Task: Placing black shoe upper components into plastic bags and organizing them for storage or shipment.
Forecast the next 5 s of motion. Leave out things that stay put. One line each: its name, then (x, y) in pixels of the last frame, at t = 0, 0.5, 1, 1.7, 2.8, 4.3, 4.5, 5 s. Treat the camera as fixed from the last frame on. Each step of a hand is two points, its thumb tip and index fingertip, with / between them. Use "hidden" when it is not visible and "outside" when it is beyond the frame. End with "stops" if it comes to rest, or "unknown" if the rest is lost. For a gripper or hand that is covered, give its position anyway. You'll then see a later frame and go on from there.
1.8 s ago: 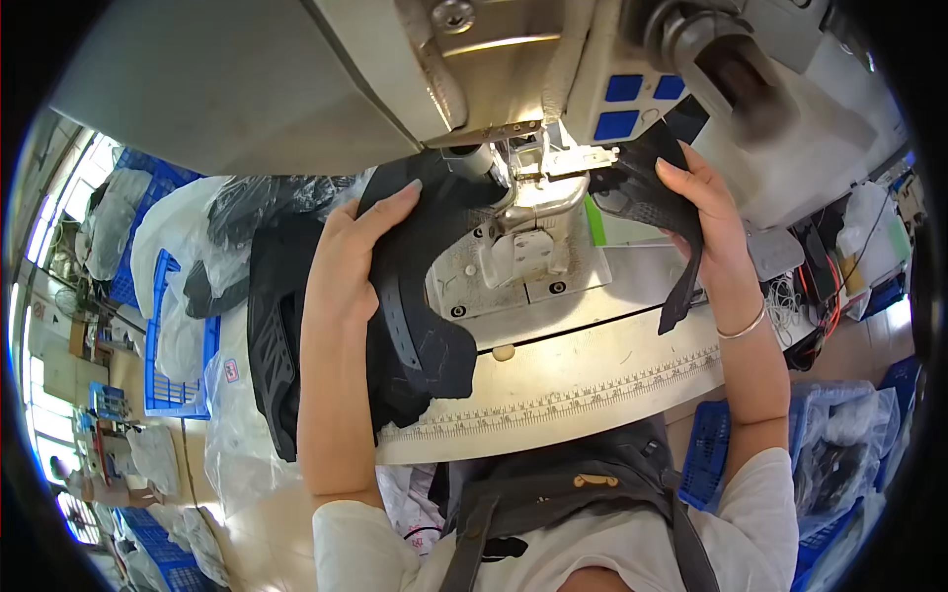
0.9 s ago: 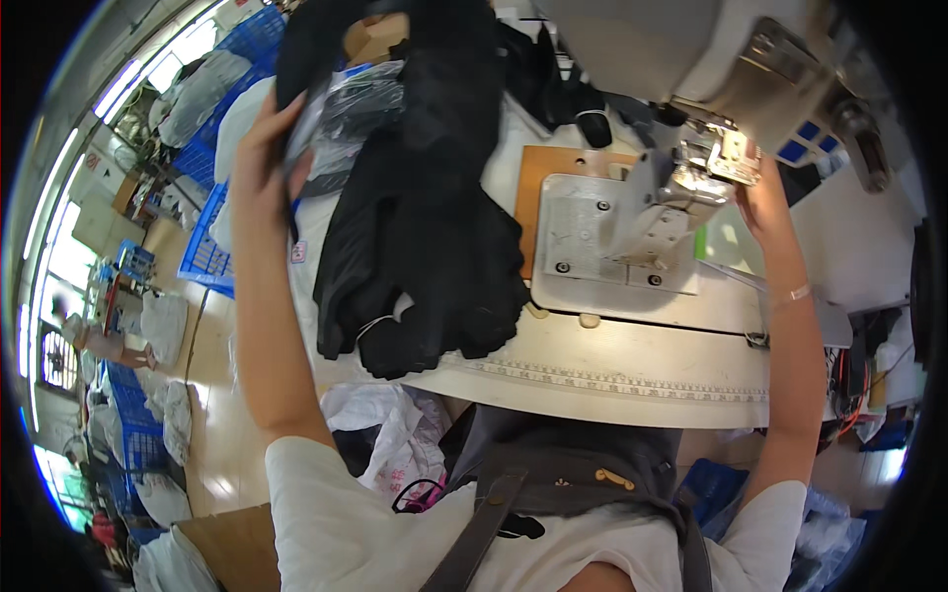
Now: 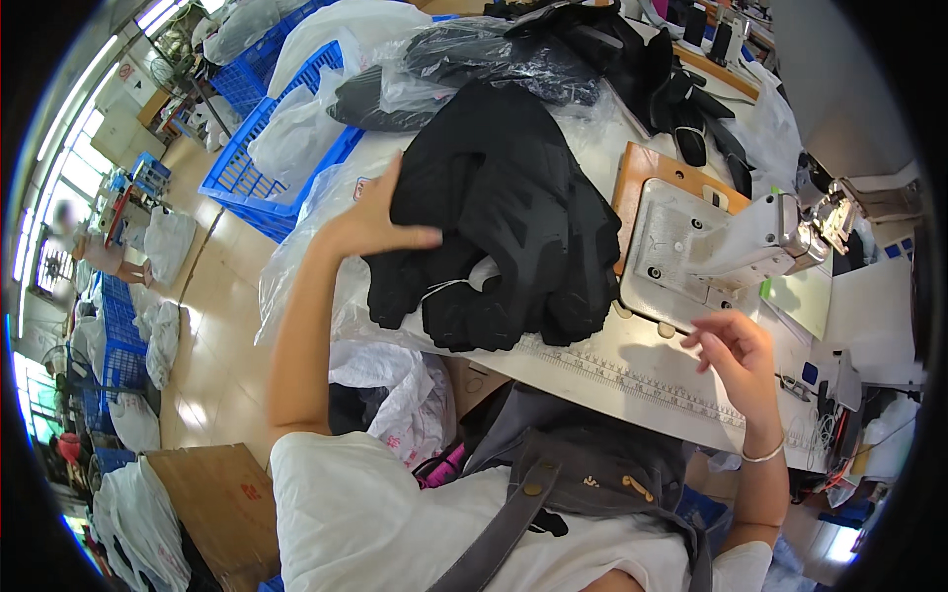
single black shoe upper: (496, 170) (488, 177) (478, 174) (485, 132) hidden hidden hidden hidden
stack of black shoe uppers: (496, 229) (496, 229) (484, 217) (494, 175) (619, 313) (603, 329) (608, 333) (631, 339)
white rubber band: hidden hidden hidden hidden hidden (601, 461) (596, 456) (619, 475)
left hand: (430, 229)/(390, 153) (437, 242)/(407, 147) (414, 181)/(413, 177) (459, 116)/(462, 71) (503, 414)/(588, 411) (554, 392)/(601, 404) (586, 420)/(630, 403) (658, 457)/(689, 414)
right hand: (705, 339)/(697, 326) (567, 294)/(558, 251) (562, 296)/(558, 248) (585, 223)/(605, 181) (684, 366)/(714, 322) (597, 486)/(598, 442) (570, 483)/(604, 421) (581, 492)/(583, 477)

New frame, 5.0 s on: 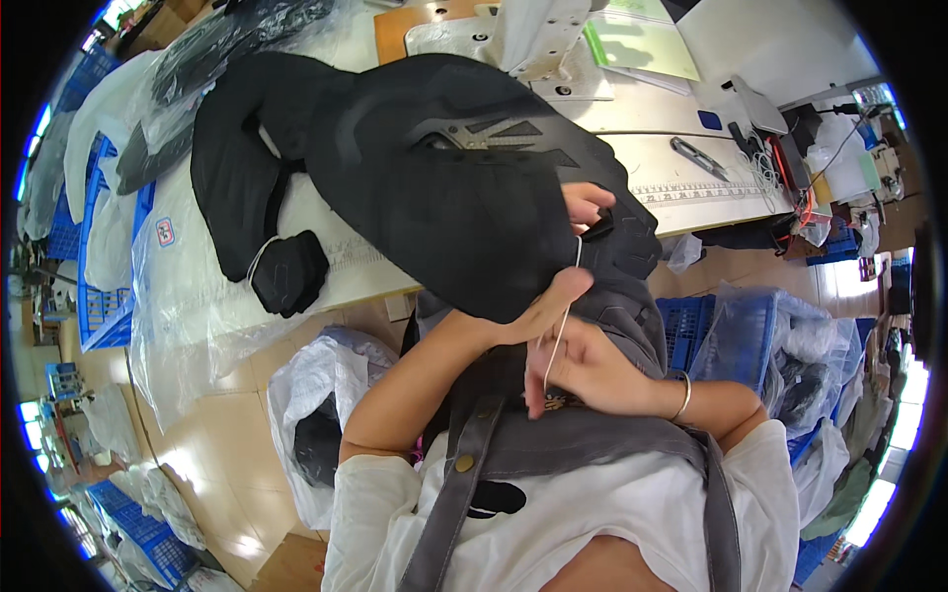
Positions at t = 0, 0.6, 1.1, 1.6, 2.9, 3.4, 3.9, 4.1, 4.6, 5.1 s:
stack of black shoe uppers: (467, 178) (477, 182) (479, 190) (486, 192) (467, 177) (277, 140) (283, 141) (282, 141) (598, 63) (638, 164)
banded bundle of black shoe uppers: (244, 163) (244, 163) (244, 163) (244, 163) (244, 163) (244, 163) (285, 184) (283, 185) hidden hidden
white rubber band: (563, 326) (572, 267) (577, 290) (564, 289) (470, 360) (364, 318) (286, 283) (279, 292) (503, 319) hidden
clear plastic bag with sticker: (185, 296) (185, 296) (185, 296) (185, 296) (185, 296) (185, 296) (185, 296) (185, 296) (252, 210) (224, 221)
left hand: (582, 277)/(588, 210) (596, 263)/(577, 195) (587, 294)/(583, 186) (554, 274)/(546, 226) (429, 275)/(412, 247) (228, 211)/(197, 215) (232, 197)/(205, 202) (219, 198)/(206, 198) (305, 191)/(283, 149) (340, 235)/(323, 218)
right hand: (533, 370)/(527, 352) (625, 322)/(602, 214) (614, 367)/(588, 223) (552, 340)/(573, 255) (560, 193)/(563, 146) (321, 100)/(356, 63) (277, 90)/(297, 95) (288, 102)/(295, 96) (741, 189)/(727, 100) (763, 245)/(749, 146)

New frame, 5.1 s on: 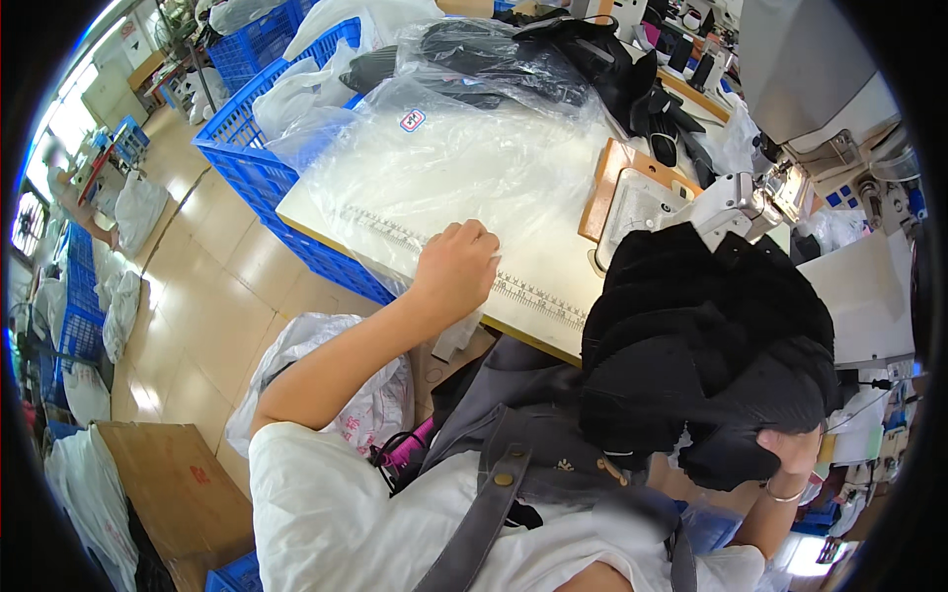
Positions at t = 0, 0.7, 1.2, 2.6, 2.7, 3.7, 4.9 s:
stack of black shoe uppers: (708, 352) (652, 313) (583, 292) (561, 316) (561, 316) (570, 198) (496, 233)
white rubber band: hidden hidden (583, 414) (511, 425) (511, 425) hidden hidden
clear plastic bag with sticker: (437, 185) (435, 173) (404, 148) (495, 173) (525, 209) (540, 204) (512, 259)
left hand: (498, 265)/(496, 245) (466, 207)/(458, 207) (492, 216)/(488, 206) (430, 316)/(419, 320) (436, 341)/(426, 345) (346, 141)/(373, 151) (445, 370)/(448, 349)
right hand: (757, 443)/(783, 377) (732, 377)/(729, 313) (609, 254)/(584, 199) (636, 259)/(643, 258) (656, 309)/(659, 306) (702, 237)/(677, 230) (672, 226)/(661, 220)

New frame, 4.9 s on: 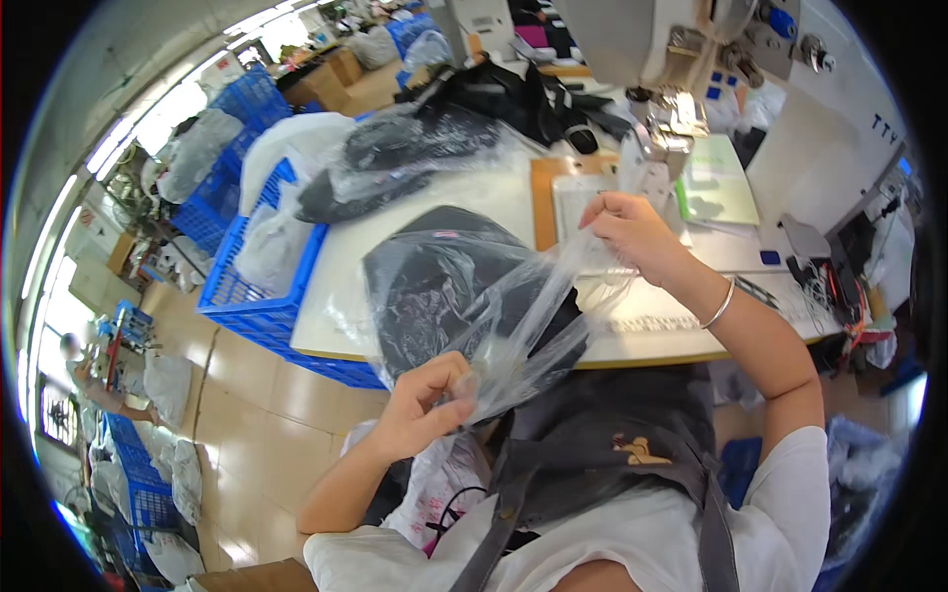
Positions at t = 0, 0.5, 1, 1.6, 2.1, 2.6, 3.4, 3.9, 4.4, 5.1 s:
stack of black shoe uppers: (459, 296) (487, 302) (562, 333) (744, 382) (710, 384) (709, 399) (640, 396) (636, 378) (669, 388) (658, 397)
clear plastic bag with sticker: (474, 311) (521, 312) (506, 298) (754, 355) (723, 374) (726, 385) (660, 368) (662, 349) (673, 358) (668, 362)
left hand: (458, 417)/(458, 401) (512, 415)/(531, 391) (164, 295)/(111, 254) (686, 224)/(688, 256) (703, 340)/(705, 323) (720, 340)/(720, 334) (666, 332)/(638, 332) (692, 293)/(690, 331) (643, 356)/(646, 310) (669, 338)/(664, 322)
right hand: (598, 212)/(588, 212) (640, 304)/(625, 263) (687, 157)/(637, 165) (813, 254)/(788, 280) (698, 281)/(689, 292) (708, 236)/(667, 211) (705, 319)/(685, 299) (716, 383)/(699, 370) (673, 307)/(672, 291) (669, 359)/(655, 292)

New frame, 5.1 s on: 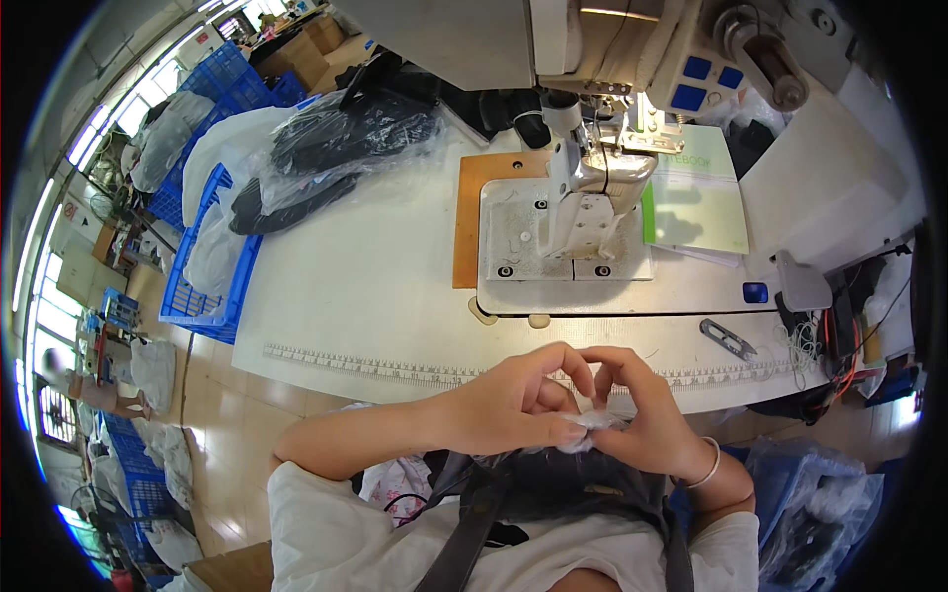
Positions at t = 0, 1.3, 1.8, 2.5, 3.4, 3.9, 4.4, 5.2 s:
stack of black shoe uppers: (570, 474) (512, 495) (568, 498) (526, 478) (493, 452) (663, 504) (774, 515) hidden
clear plastic bag with sticker: (578, 451) (520, 483) (560, 493) (513, 469) (488, 452) (474, 459) (782, 515) hidden
white woven sack: (393, 477) (393, 477) (393, 477) (393, 477) (393, 477) (393, 477) (368, 478) (343, 478)
left hand: (576, 434)/(581, 404) (559, 421)/(565, 443) (530, 475)/(531, 472) (464, 441)/(465, 423) (474, 469)/(484, 471) (461, 453)/(460, 422) (498, 413)/(501, 408) (382, 470)/(374, 481)
right hand: (590, 434)/(582, 356) (580, 480)/(573, 472) (508, 452)/(501, 444) (472, 426)/(474, 419) (506, 483)/(511, 475) (490, 477)/(475, 432) unknown

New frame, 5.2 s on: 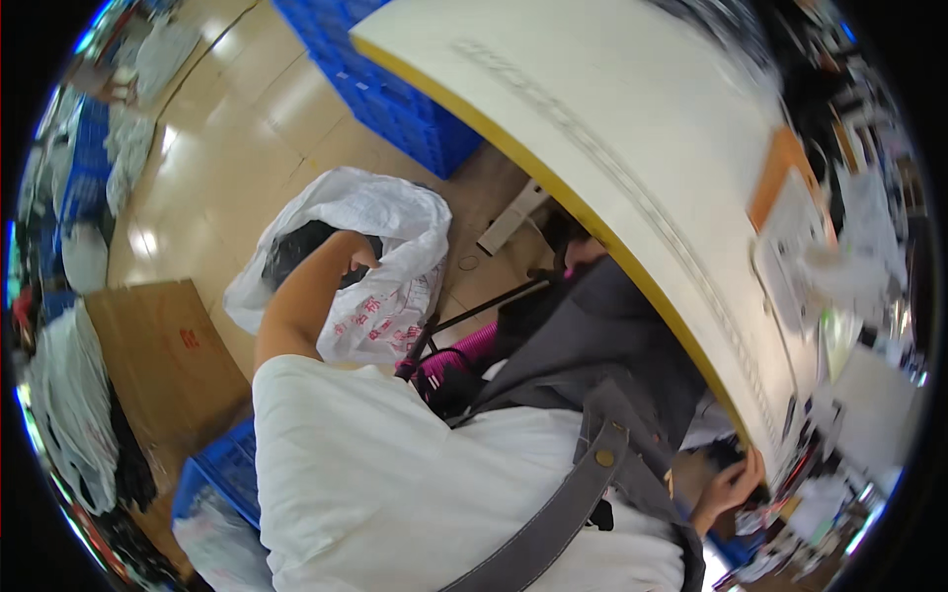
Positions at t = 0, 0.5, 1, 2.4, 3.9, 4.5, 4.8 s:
white woven sack: (348, 266) (337, 247) (326, 229) stops
plastic-wrapped pack of black parts: hidden (366, 258) (356, 261) (414, 272) (405, 250) (320, 236) (270, 232)
left hand: (378, 270)/(356, 277) (419, 313)/(421, 317) (370, 268)/(358, 260) (400, 300)/(406, 310) (421, 271)/(422, 275) (350, 206)/(349, 220) (250, 211)/(253, 229)
right hand: (747, 464)/(752, 449) (577, 116)/(518, 94) (482, 90)/(468, 90) (472, 73)/(464, 78) (467, 86)/(451, 92) (458, 107)/(432, 98) (436, 96)/(410, 81)

